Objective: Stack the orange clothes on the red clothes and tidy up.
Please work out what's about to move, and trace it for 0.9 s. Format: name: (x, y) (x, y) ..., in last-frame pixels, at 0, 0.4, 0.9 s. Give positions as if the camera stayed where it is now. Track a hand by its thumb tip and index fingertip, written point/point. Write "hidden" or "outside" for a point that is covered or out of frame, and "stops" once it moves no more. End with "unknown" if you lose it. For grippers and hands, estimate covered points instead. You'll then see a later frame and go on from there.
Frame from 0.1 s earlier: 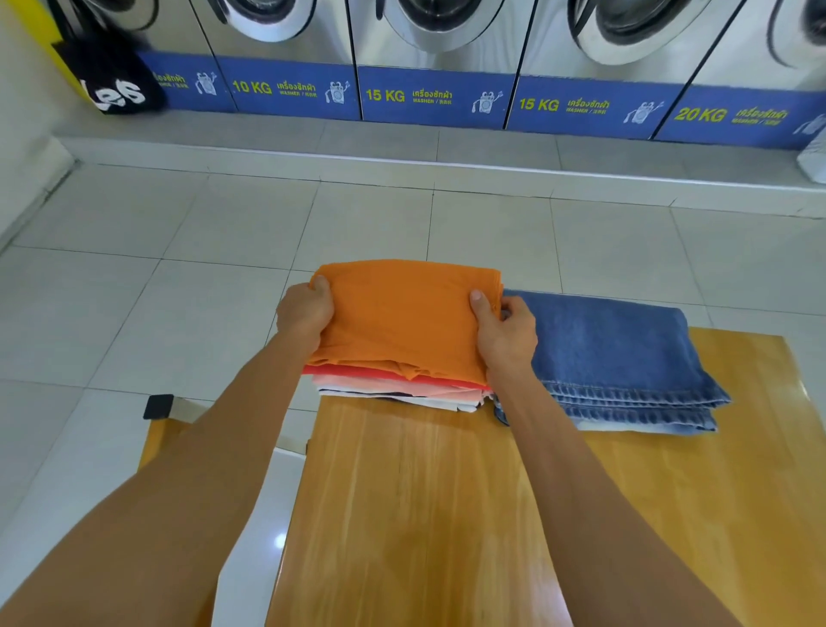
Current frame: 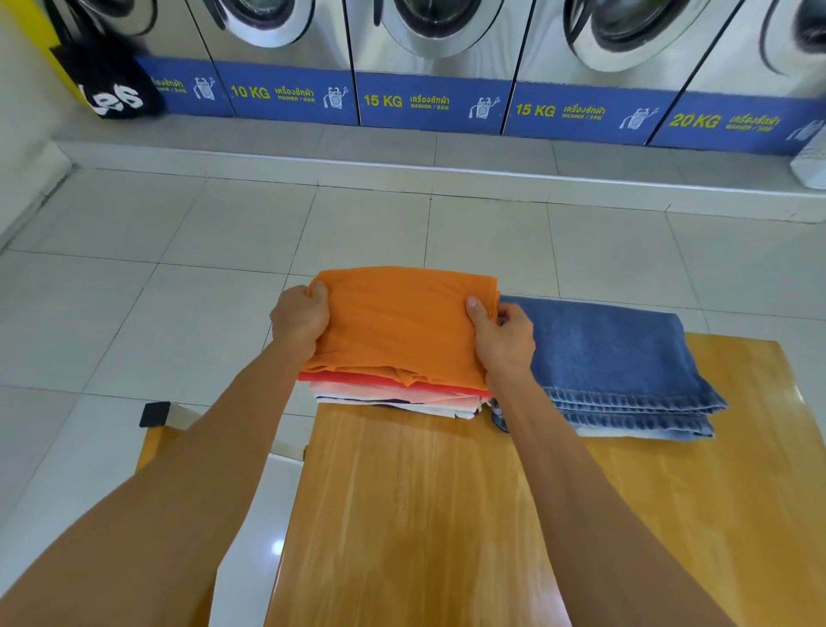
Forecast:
left hand: (316, 279)/(322, 306) (338, 253)/(326, 272) (414, 303)/(412, 277)
right hand: (474, 295)/(486, 309) (488, 268)/(488, 288) (431, 299)/(442, 271)

